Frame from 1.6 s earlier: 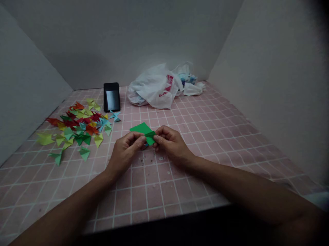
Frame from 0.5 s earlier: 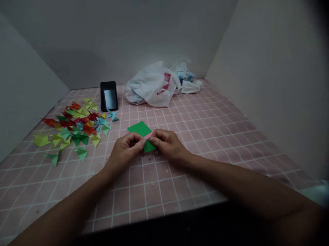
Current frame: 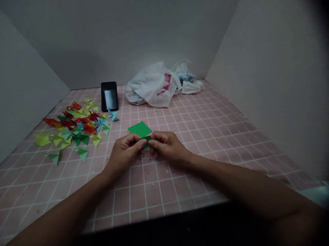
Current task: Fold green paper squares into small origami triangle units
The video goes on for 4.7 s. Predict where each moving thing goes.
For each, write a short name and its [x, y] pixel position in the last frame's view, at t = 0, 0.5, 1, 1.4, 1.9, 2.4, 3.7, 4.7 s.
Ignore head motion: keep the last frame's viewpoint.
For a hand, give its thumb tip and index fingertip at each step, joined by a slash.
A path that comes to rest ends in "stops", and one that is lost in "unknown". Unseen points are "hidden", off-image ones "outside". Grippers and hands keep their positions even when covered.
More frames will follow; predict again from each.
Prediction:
left hand: [148, 141]/[144, 147] [142, 137]/[142, 142] [144, 134]/[143, 140] [144, 137]/[144, 139] [148, 143]/[146, 141] [147, 143]/[147, 141] [149, 142]/[145, 144] [148, 140]/[147, 139]
right hand: [147, 142]/[153, 149] [148, 140]/[153, 145] [147, 140]/[148, 144] [149, 139]/[150, 143] [149, 142]/[152, 142] [150, 142]/[149, 143] [147, 142]/[150, 144] [148, 139]/[153, 141]

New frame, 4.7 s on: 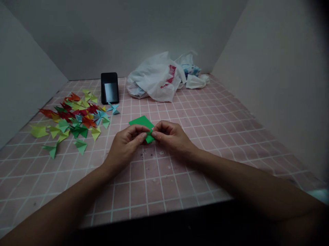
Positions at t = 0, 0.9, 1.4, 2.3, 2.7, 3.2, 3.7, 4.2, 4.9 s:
left hand: [150, 134]/[149, 133] [150, 136]/[147, 138] [151, 137]/[149, 136] [149, 132]/[144, 133] [150, 134]/[147, 134] [152, 135]/[147, 135] [151, 134]/[146, 133] [151, 132]/[149, 130] [146, 128]/[149, 131]

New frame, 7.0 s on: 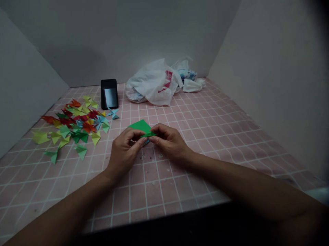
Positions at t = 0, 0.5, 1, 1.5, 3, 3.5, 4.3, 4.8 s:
small folded green paper: [149, 135] [151, 136] [148, 140] [151, 145] [149, 138] [148, 141] [148, 142] [148, 144]
left hand: [146, 137]/[146, 137] [146, 138]/[148, 138] [147, 138]/[146, 131] [150, 140]/[149, 145] [148, 139]/[144, 135] [149, 139]/[143, 137] [149, 137]/[148, 138] [150, 138]/[146, 141]
right hand: [147, 139]/[149, 138] [147, 140]/[148, 141] [147, 138]/[151, 141] [148, 137]/[158, 145] [149, 135]/[153, 137] [149, 140]/[152, 140] [151, 141]/[151, 141] [149, 141]/[152, 137]

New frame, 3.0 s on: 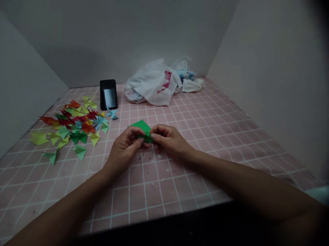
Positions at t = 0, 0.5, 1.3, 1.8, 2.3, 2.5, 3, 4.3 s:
small folded green paper: [149, 138] [147, 141] [147, 143] [147, 144] [147, 145] [147, 143] [148, 144] [147, 141]
left hand: [147, 139]/[143, 135] [148, 139]/[142, 138] [148, 137]/[147, 139] [149, 138]/[145, 141] [149, 138]/[145, 142] [147, 136]/[146, 142] [149, 141]/[145, 141] [147, 136]/[146, 138]
right hand: [148, 135]/[152, 137] [148, 141]/[151, 140] [150, 141]/[150, 141] [149, 141]/[152, 137] [146, 140]/[150, 144] [147, 137]/[152, 145] [148, 138]/[153, 142] [149, 135]/[155, 141]

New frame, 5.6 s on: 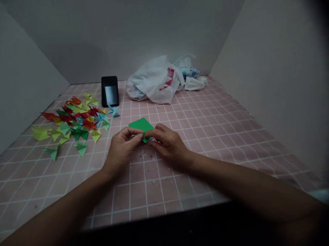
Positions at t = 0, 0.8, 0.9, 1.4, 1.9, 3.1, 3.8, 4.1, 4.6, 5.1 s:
left hand: [146, 134]/[142, 134] [150, 136]/[149, 135] [150, 137]/[149, 136] [151, 138]/[150, 141] [151, 140]/[150, 140] [149, 133]/[148, 137] [150, 137]/[148, 134] [149, 137]/[145, 132] [147, 135]/[145, 135] [149, 137]/[143, 135]
right hand: [149, 141]/[143, 141] [149, 137]/[152, 139] [150, 135]/[153, 138] [150, 135]/[154, 138] [151, 136]/[152, 139] [149, 139]/[152, 136] stops

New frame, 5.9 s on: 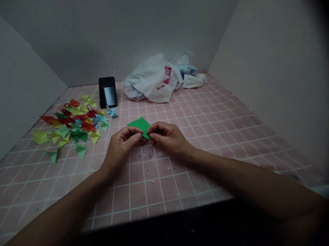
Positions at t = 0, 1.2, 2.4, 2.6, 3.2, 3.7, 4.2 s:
small folded green paper: [146, 135] [146, 134] [146, 134] [147, 133] [148, 134] [147, 137] [152, 144]
left hand: [144, 135]/[141, 134] [146, 134]/[145, 136] [149, 138]/[140, 132] [148, 138]/[142, 136] [148, 138]/[144, 136] [147, 138]/[144, 139] [152, 141]/[148, 143]
right hand: [148, 137]/[148, 136] [147, 136]/[151, 137] [148, 138]/[149, 136] [146, 139]/[151, 137] [147, 139]/[155, 141] [147, 137]/[152, 141] [146, 136]/[152, 141]

